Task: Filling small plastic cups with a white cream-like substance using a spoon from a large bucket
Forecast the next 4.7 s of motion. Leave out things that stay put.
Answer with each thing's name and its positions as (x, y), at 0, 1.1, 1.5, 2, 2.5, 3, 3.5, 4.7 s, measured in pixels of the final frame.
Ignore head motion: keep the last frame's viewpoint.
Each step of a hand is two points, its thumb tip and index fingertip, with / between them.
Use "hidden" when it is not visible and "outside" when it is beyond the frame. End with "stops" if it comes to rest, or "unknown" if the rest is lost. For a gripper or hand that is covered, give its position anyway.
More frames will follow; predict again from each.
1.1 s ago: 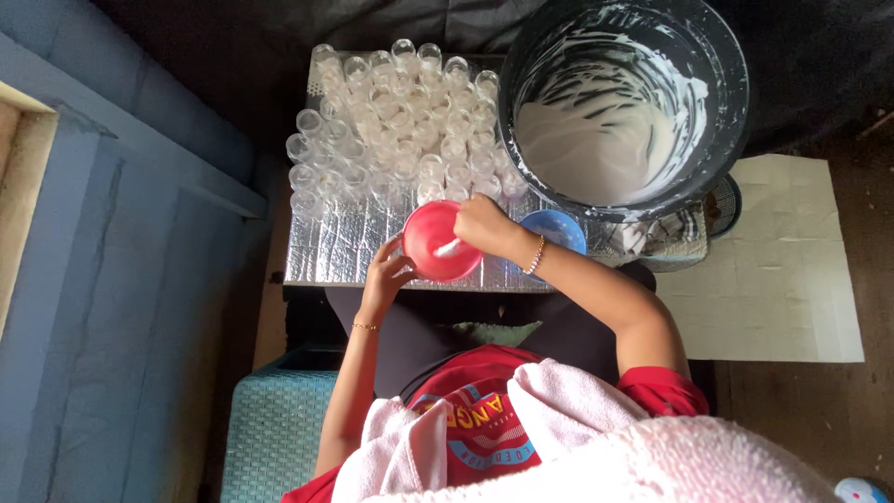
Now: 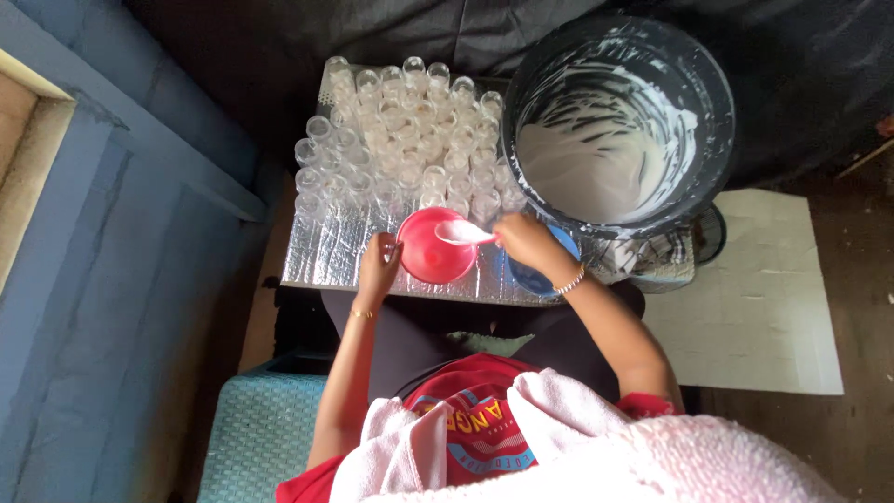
red plastic funnel: (437, 246) (439, 251) (434, 252) (437, 251) (437, 254) (438, 253) (437, 253) (454, 260)
cream-coated spoon: (464, 233) (446, 263) (441, 264) (443, 260) (427, 239) (423, 246) (420, 258) (445, 267)
left hand: (404, 244)/(394, 235) (437, 286)/(406, 276) (432, 288)/(410, 282) (431, 287)/(410, 278) (421, 286)/(401, 268) (417, 283)/(399, 251) (413, 281)/(395, 248) (427, 280)/(414, 249)
right hand: (499, 243)/(500, 239) (457, 270)/(457, 266) (447, 277)/(449, 269) (460, 260)/(460, 268) (446, 245)/(441, 243) (434, 243)/(436, 249) (429, 259)/(434, 264) (441, 247)/(448, 252)

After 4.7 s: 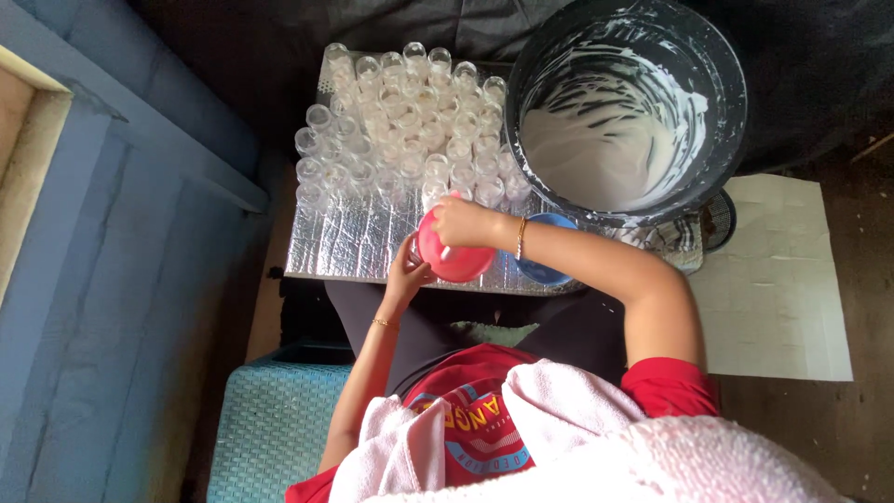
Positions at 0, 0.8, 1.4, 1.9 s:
red plastic funnel: (455, 245) (435, 242) (437, 247) (433, 255)
cream-coated spoon: (446, 251) (466, 222) (451, 228) (444, 257)
left hand: (428, 264)/(415, 233) (401, 227)/(398, 207) (425, 281)/(398, 263) (385, 265)/(416, 250)
right hand: (441, 231)/(449, 236) (509, 247)/(500, 234) (475, 264)/(469, 241) (465, 270)/(463, 270)

